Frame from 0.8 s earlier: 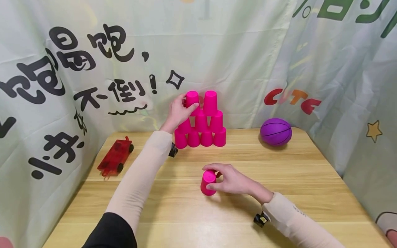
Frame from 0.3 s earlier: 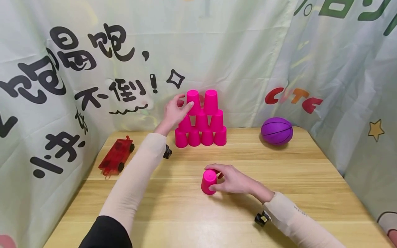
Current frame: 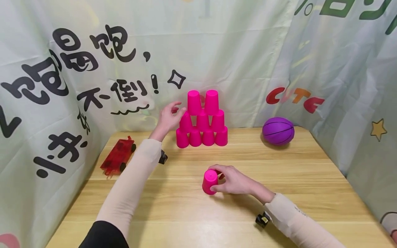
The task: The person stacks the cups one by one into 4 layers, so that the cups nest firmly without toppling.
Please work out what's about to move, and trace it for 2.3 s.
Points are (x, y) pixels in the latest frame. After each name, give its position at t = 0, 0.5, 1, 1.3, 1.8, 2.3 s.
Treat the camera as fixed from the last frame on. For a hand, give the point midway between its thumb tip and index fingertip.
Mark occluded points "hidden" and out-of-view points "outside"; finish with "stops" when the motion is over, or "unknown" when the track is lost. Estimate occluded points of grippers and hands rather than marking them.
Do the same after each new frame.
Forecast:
pink plastic cup: (210, 182) (211, 175) (213, 137) (213, 106) (208, 83) (203, 81)
left hand: (186, 105) (186, 112) stops
right hand: (211, 183) (213, 175) (215, 134) (214, 102) (210, 77) (204, 75)

